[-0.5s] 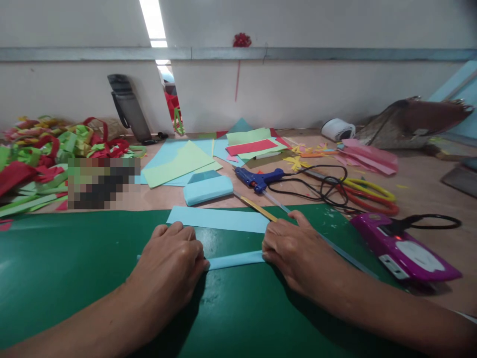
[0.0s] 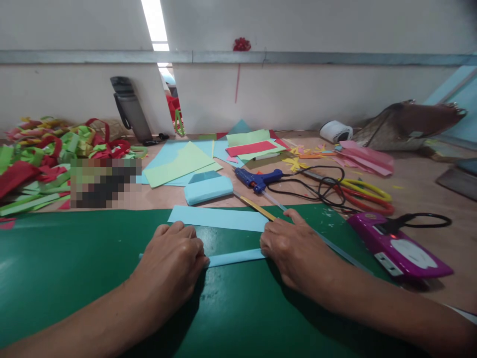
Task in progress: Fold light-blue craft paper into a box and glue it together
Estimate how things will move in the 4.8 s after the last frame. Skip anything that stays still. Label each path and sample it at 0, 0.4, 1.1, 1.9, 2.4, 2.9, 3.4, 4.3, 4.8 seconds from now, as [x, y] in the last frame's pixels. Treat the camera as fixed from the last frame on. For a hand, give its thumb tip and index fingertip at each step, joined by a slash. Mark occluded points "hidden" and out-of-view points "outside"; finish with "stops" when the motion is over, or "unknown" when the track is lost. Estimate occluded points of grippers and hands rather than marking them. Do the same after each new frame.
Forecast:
left hand: [203, 253]/[194, 269] [203, 252]/[195, 268] [203, 253]/[194, 270] [204, 266]/[226, 261] [202, 265]/[223, 264] [200, 264]/[224, 264] [202, 264]/[210, 267] [200, 264]/[206, 270] [202, 264]/[205, 270]
right hand: [280, 255]/[273, 260] [275, 251]/[270, 258] [272, 246]/[272, 259] [258, 267]/[227, 258] [274, 272]/[248, 263] [302, 260]/[276, 253] [221, 264]/[230, 268] [274, 258]/[288, 269] [215, 269]/[231, 277]

